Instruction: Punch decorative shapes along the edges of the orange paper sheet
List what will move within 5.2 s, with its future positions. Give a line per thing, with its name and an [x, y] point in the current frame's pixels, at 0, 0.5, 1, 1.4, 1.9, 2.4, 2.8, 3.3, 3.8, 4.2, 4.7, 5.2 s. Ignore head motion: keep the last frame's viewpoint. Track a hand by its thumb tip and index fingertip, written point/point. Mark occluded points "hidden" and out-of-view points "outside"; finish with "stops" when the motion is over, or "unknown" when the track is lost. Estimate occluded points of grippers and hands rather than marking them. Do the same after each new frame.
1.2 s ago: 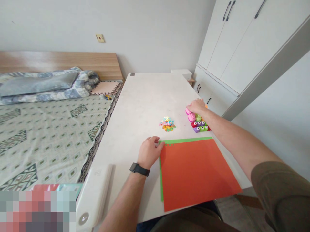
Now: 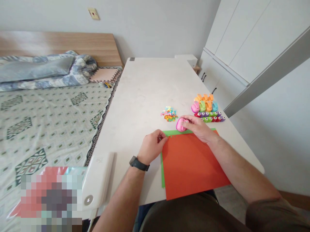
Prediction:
pink craft punch: [182, 124] [182, 128] [184, 132] [183, 134] [183, 134] [183, 134] [183, 134] [182, 134] [182, 134] [182, 135] [182, 135] hidden
right hand: [181, 123]/[179, 119] [181, 126]/[178, 123] [182, 127]/[179, 128] [180, 128]/[178, 129] [179, 126]/[178, 130] [179, 125]/[178, 132] [179, 125]/[180, 133] [179, 124]/[180, 133] [180, 123]/[179, 132] stops

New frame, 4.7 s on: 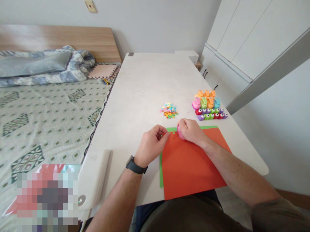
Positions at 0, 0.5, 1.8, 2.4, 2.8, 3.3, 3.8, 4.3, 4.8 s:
orange paper sheet: [195, 161] [195, 161] [195, 161] [195, 162] [196, 162] [198, 166] [200, 171] stops
pink craft punch: [182, 131] hidden [181, 131] [184, 125] [184, 116] [185, 122] [180, 123] [180, 116] [153, 112]
left hand: [169, 134]/[167, 135] [169, 134]/[167, 135] [169, 135]/[167, 136] [168, 134]/[167, 135] [167, 135]/[166, 136] [172, 144]/[172, 145] [171, 147]/[171, 149] stops

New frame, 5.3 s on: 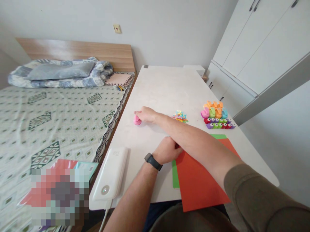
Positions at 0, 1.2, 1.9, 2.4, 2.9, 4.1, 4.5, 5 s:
orange paper sheet: [209, 173] [213, 173] [215, 172] [211, 166] [208, 165] stops
orange craft punch: [208, 105] [208, 105] [203, 110] [198, 117] [200, 130] [201, 136] stops
left hand: [184, 147]/[186, 147] [182, 146]/[182, 148] [183, 145]/[181, 147] [181, 140]/[180, 141] [181, 137]/[179, 139] stops
right hand: [132, 112]/[139, 118] [167, 100]/[169, 100] unknown

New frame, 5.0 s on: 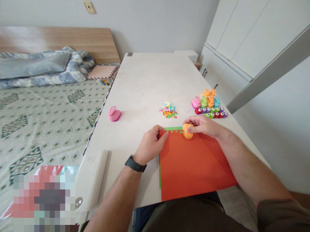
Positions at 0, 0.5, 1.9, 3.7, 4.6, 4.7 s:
orange paper sheet: [196, 162] [197, 162] [196, 162] [198, 167] [189, 170] [189, 170]
orange craft punch: [188, 131] [188, 131] [187, 118] [138, 110] [113, 114] [113, 114]
left hand: [168, 133]/[166, 135] [168, 133]/[166, 135] [171, 138]/[168, 140] [175, 146]/[172, 146] unknown
right hand: [187, 131]/[183, 126] [186, 131]/[184, 126] [190, 114]/[187, 113] [137, 104]/[146, 104] [106, 119]/[118, 105] [106, 120]/[117, 105]

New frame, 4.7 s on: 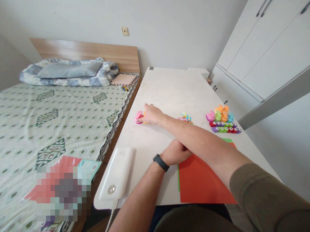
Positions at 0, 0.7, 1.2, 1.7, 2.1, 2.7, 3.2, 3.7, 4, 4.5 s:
orange paper sheet: [211, 173] [211, 172] [211, 172] [211, 173] [211, 172] [217, 171] [219, 173] [222, 174] [218, 167] [215, 166]
orange craft punch: [220, 108] [220, 108] [220, 108] [220, 108] [220, 108] [220, 108] [220, 109] [220, 98] [212, 117] [212, 128]
left hand: [197, 151]/[202, 144] [196, 151]/[200, 144] [196, 150]/[201, 141] [196, 150]/[200, 143] [194, 150]/[196, 148] [195, 149]/[191, 150] [196, 147]/[190, 149] [193, 143]/[189, 145] [189, 138]/[186, 140] [189, 137]/[186, 139]
right hand: [137, 122]/[145, 110] [139, 121]/[143, 109] [139, 119]/[144, 111] [143, 118]/[145, 107] [142, 118]/[147, 104] [206, 99]/[210, 96] [218, 108]/[222, 107] [219, 98]/[220, 98] [215, 115]/[213, 110] [212, 126]/[206, 123]

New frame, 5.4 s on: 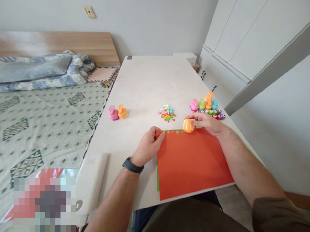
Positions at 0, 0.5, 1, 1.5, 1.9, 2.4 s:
right hand: [190, 122]/[185, 120] [190, 119]/[186, 117] [190, 122]/[186, 121] [190, 128]/[184, 125] stops

